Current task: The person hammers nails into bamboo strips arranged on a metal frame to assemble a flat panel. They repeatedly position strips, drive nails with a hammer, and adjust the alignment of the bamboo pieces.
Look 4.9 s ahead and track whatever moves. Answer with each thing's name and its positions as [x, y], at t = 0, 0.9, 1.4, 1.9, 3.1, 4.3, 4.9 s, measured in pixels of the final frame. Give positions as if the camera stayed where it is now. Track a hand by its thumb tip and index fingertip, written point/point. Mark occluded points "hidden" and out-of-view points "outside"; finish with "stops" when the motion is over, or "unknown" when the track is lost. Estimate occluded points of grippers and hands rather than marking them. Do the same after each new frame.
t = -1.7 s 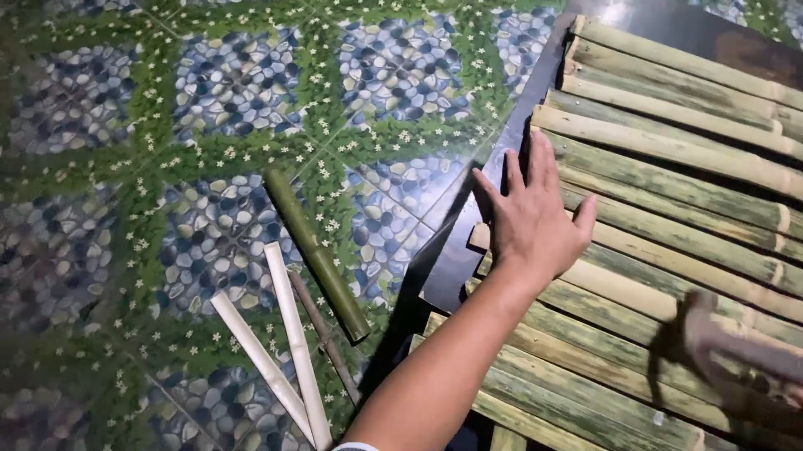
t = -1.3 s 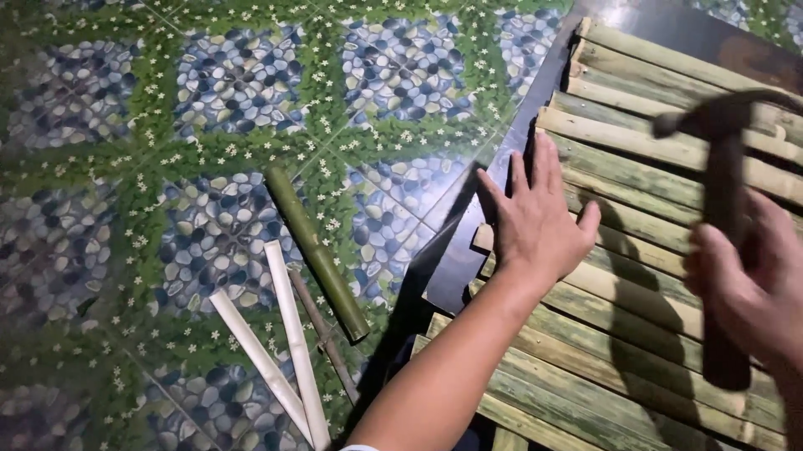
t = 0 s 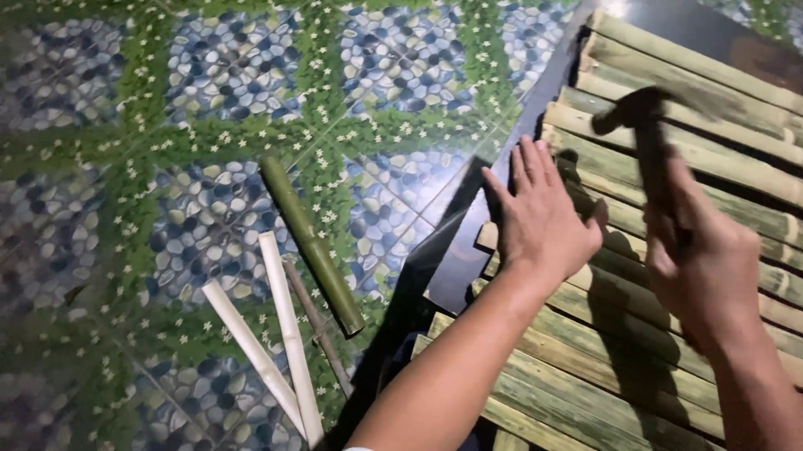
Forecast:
claw hammer: [655, 175] [652, 187] [649, 214] [660, 229] [676, 382] [663, 414] [663, 414]
left hand: [605, 218]/[544, 141] [599, 210]/[536, 141] [604, 222]/[539, 144] [610, 254]/[531, 152] [580, 277]/[539, 162] [576, 278]/[536, 163] [576, 283]/[536, 164]
right hand: [658, 222]/[668, 158] [652, 222]/[659, 160] [658, 253]/[652, 181] [650, 254]/[649, 195] [692, 408]/[712, 381] [579, 221]/[607, 195] [580, 220]/[553, 184]

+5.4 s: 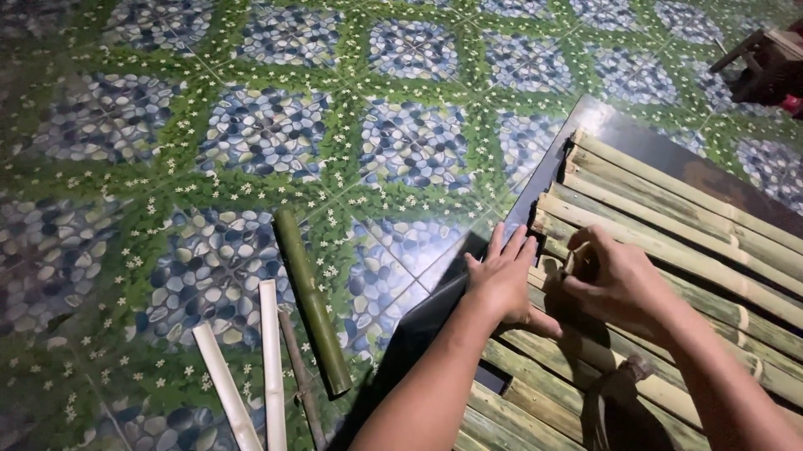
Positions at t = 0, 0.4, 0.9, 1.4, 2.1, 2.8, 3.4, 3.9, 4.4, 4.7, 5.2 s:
claw hammer: [625, 423] [625, 423] [625, 423] [625, 423] [625, 423] [625, 423] outside [641, 394] [627, 386] [612, 376] [615, 378]
long green bamboo slat: [703, 352] [703, 352] [703, 352] [703, 352] [694, 323] [711, 329] [761, 355] [768, 354] [731, 335] [728, 332] [719, 335]
left hand: [561, 336]/[532, 236] [564, 335]/[532, 236] [564, 335]/[531, 236] [565, 334]/[532, 235] [577, 253]/[569, 266] [571, 249]/[561, 272] [595, 237]/[579, 270] [601, 237]/[588, 262] [605, 238]/[594, 256] stops
right hand: [565, 287]/[572, 249] [571, 278]/[582, 246] [558, 293]/[561, 260] [561, 285]/[564, 253] [578, 294]/[589, 248] [635, 373]/[655, 345] outside [632, 349]/[626, 361] [622, 352]/[608, 347] [616, 348]/[609, 365] [615, 354]/[609, 364]

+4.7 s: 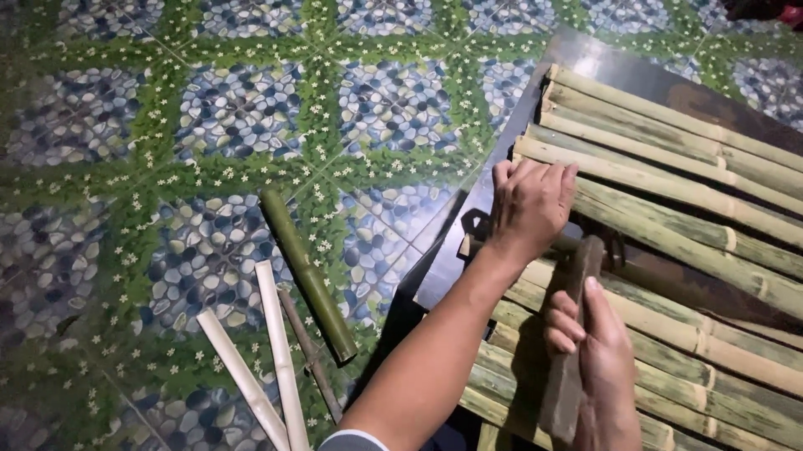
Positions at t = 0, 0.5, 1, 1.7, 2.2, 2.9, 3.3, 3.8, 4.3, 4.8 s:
claw hammer: [578, 307] [585, 309] [593, 305] [589, 304] [644, 328] [599, 347] [599, 347] [599, 347] [599, 347] [588, 339]
long green bamboo slat: [684, 244] [677, 250] [672, 240] [649, 248] [631, 276] stops
left hand: [576, 169]/[567, 192] [574, 169]/[564, 188] [577, 168]/[569, 188] [543, 178]/[545, 197] [512, 187]/[485, 168] [505, 216]/[477, 169] [503, 213]/[475, 167] [500, 212]/[474, 168] [531, 192]/[476, 169] [515, 193]/[476, 168]
right hand: [596, 283]/[590, 300] [595, 288]/[590, 299] [601, 284]/[595, 293] [587, 316]/[584, 338] [643, 345]/[641, 363] [619, 293]/[627, 284] [551, 230]/[557, 202] [552, 226]/[552, 204] [551, 226]/[554, 207] [583, 352]/[615, 348]

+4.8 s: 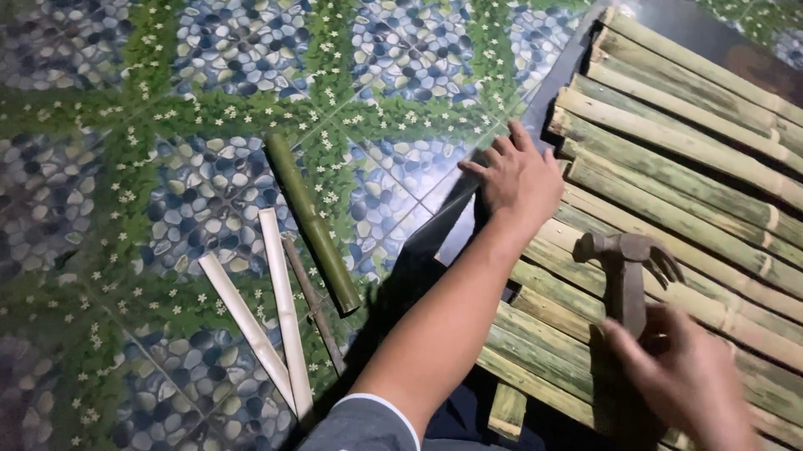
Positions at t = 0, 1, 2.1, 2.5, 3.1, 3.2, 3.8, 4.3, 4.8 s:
claw hammer: [625, 307] [631, 219] [651, 212] [638, 213] [641, 215] [647, 212] [631, 221] [638, 227] [642, 221]
left hand: [552, 147]/[510, 117] [548, 146]/[509, 117] [528, 169]/[586, 149] [536, 163]/[570, 167] [564, 175]/[583, 158] [563, 173]/[582, 155] [579, 201]/[573, 160] [554, 174]/[577, 151] [530, 168]/[580, 153]
right hand: [609, 319]/[640, 317] [625, 272]/[639, 193] [636, 240]/[663, 182] [620, 240]/[654, 188] [628, 239]/[662, 191] [636, 238]/[665, 191] [623, 248]/[653, 203] [629, 250]/[659, 208] [632, 242]/[664, 200]

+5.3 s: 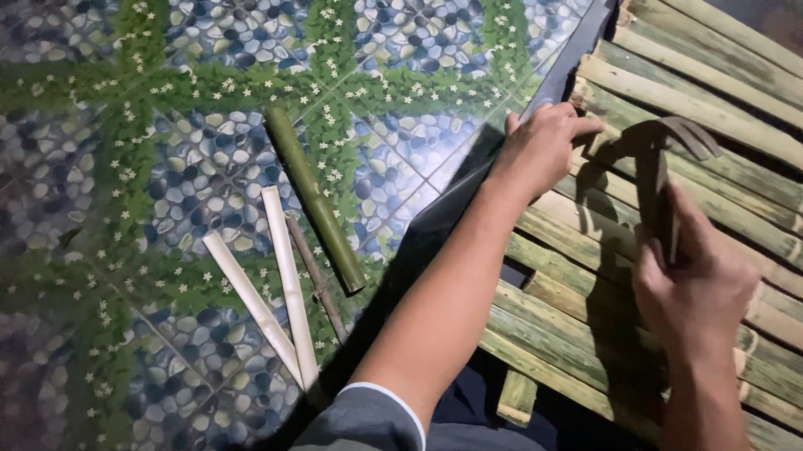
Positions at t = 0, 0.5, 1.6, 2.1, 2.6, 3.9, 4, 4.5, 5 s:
claw hammer: [656, 207] [673, 200] [668, 206] [670, 204] [669, 209] [672, 209] [671, 209] [656, 200] [670, 200]
left hand: [542, 147]/[605, 125] [552, 138]/[602, 132] [607, 163]/[603, 139] [608, 171]/[607, 129] [608, 178]/[609, 117] [608, 167]/[602, 136] [608, 165]/[603, 134] [596, 161]/[606, 127] [589, 153]/[603, 125]
right hand: [652, 241]/[679, 183] [655, 233]/[694, 182] [652, 226]/[681, 188] [654, 225]/[684, 187] [655, 226]/[688, 191] [655, 227]/[693, 192] [656, 228]/[688, 192] [646, 227]/[674, 181] [648, 226]/[670, 188]

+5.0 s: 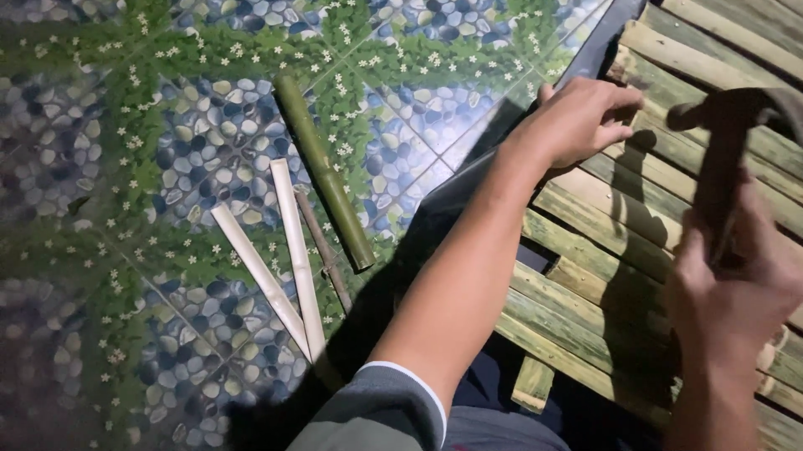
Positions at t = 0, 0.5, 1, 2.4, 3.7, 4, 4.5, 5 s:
claw hammer: [719, 185] [702, 191] [716, 181] [732, 167] [736, 162] [744, 178] [747, 161] [700, 179]
left hand: [627, 131]/[644, 100] [632, 129]/[648, 113] [604, 120]/[631, 132] [580, 88]/[596, 72] [563, 101]/[556, 66] [571, 93]/[562, 62] [560, 98]/[555, 71] [568, 97]/[558, 78]
right hand: [689, 213]/[720, 172] [691, 213]/[722, 166] [690, 218]/[714, 167] [705, 191]/[726, 151] [708, 200]/[731, 157] [724, 214]/[747, 154] [715, 198]/[747, 151] [688, 201]/[705, 156]

